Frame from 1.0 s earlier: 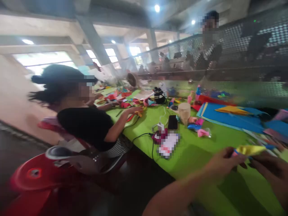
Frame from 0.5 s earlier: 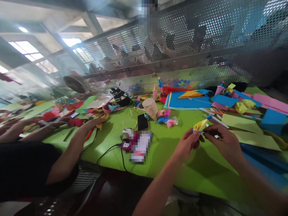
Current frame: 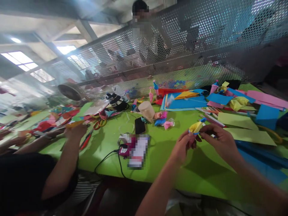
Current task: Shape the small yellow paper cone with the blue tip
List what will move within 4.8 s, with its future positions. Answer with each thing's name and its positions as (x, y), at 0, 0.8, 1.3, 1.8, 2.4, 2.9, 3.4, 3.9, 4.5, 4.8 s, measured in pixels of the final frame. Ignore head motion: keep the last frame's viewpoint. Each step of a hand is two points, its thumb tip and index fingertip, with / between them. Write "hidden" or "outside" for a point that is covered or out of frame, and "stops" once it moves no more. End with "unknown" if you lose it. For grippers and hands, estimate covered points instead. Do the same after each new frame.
left hand: (194, 133)/(197, 136) (190, 129)/(195, 135) (192, 131)/(194, 137) (190, 129)/(194, 134) (191, 130)/(193, 133) (191, 130)/(192, 133) (193, 130)/(192, 132) (194, 131)/(194, 133) stops

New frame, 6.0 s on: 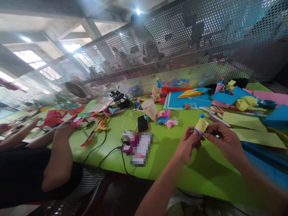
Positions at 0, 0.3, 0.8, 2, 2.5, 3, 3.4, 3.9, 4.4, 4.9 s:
yellow paper cone with blue tip and pink base: (201, 126) (201, 126) (203, 127) (205, 128) (207, 128) (206, 127) (200, 124) (204, 126) (202, 125) (199, 124)
left hand: (198, 131)/(198, 132) (197, 131)/(197, 131) (200, 132)/(198, 132) (204, 133)/(198, 131) (203, 133)/(198, 132) (202, 133)/(198, 132) (198, 130)/(196, 131) (202, 132)/(200, 134) (200, 132)/(200, 134) (199, 132)/(200, 133)
right hand: (204, 133)/(207, 134) (205, 134)/(206, 132) (205, 133)/(207, 133) (203, 132)/(205, 130) (205, 131)/(206, 130) (203, 132)/(205, 129) (211, 128)/(211, 132) (205, 131)/(211, 134) (204, 131)/(210, 134) (210, 128)/(213, 133)

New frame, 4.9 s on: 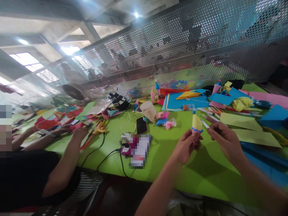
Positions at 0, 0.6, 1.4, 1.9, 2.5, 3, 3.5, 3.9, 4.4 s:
left hand: (197, 132)/(198, 134) (197, 132)/(198, 139) stops
right hand: (207, 129)/(210, 134) (202, 132)/(208, 135) (204, 134)/(202, 134) (205, 134)/(203, 133) (205, 135)/(202, 134) (205, 134)/(203, 134) (204, 136)/(202, 134) (205, 136)/(202, 132) (205, 136)/(202, 136)

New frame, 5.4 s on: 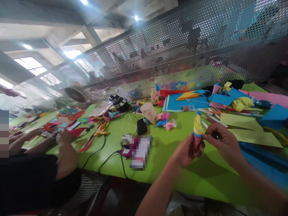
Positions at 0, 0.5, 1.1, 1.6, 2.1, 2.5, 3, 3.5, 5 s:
yellow paper cone with blue tip and pink base: (198, 128) (200, 128) (201, 127) (201, 127) (200, 126) (202, 126) (204, 126) (203, 126) (200, 125)
left hand: (195, 130)/(200, 142) (196, 133)/(200, 139) (199, 134)/(199, 137) (200, 134)/(199, 136) (202, 135)/(198, 136) (204, 137)/(198, 136) (204, 138)/(199, 135) (203, 137)/(198, 135) (196, 132)/(199, 137)
right hand: (204, 134)/(208, 136) (201, 136)/(208, 132) (201, 134)/(208, 129) (202, 133)/(209, 130) (205, 134)/(204, 134) (205, 134)/(205, 134) (204, 134)/(203, 133) (204, 134)/(206, 133) (207, 130)/(210, 132)

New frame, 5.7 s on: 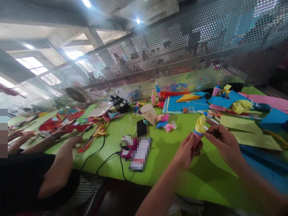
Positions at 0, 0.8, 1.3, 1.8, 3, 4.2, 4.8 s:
yellow paper cone with blue tip and pink base: (200, 127) (200, 129) (202, 130) (202, 128) (214, 138) (197, 126) (202, 106)
left hand: (196, 133)/(198, 139) (194, 131)/(201, 143) (196, 134)/(197, 144) (195, 135)/(199, 141) (207, 143)/(205, 141) (194, 134)/(196, 134) (201, 109)/(200, 115)
right hand: (205, 133)/(208, 134) (203, 135)/(206, 136) (203, 136)/(205, 135) (208, 131)/(207, 133) (217, 126)/(206, 133) (217, 125)/(202, 127) (224, 120)/(215, 118)

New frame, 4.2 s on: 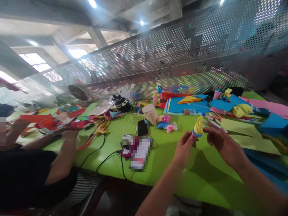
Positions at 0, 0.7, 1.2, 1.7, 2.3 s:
yellow paper cone with blue tip and pink base: (198, 128) (204, 109) (198, 119) (204, 122) (202, 122)
left hand: (195, 136)/(197, 136) (202, 112)/(201, 117) (193, 123)/(196, 130) (197, 125)/(200, 131) (199, 126)/(201, 130)
right hand: (218, 128)/(203, 130) (225, 123)/(216, 121) (215, 128)/(207, 124) (213, 129)/(205, 125) unknown

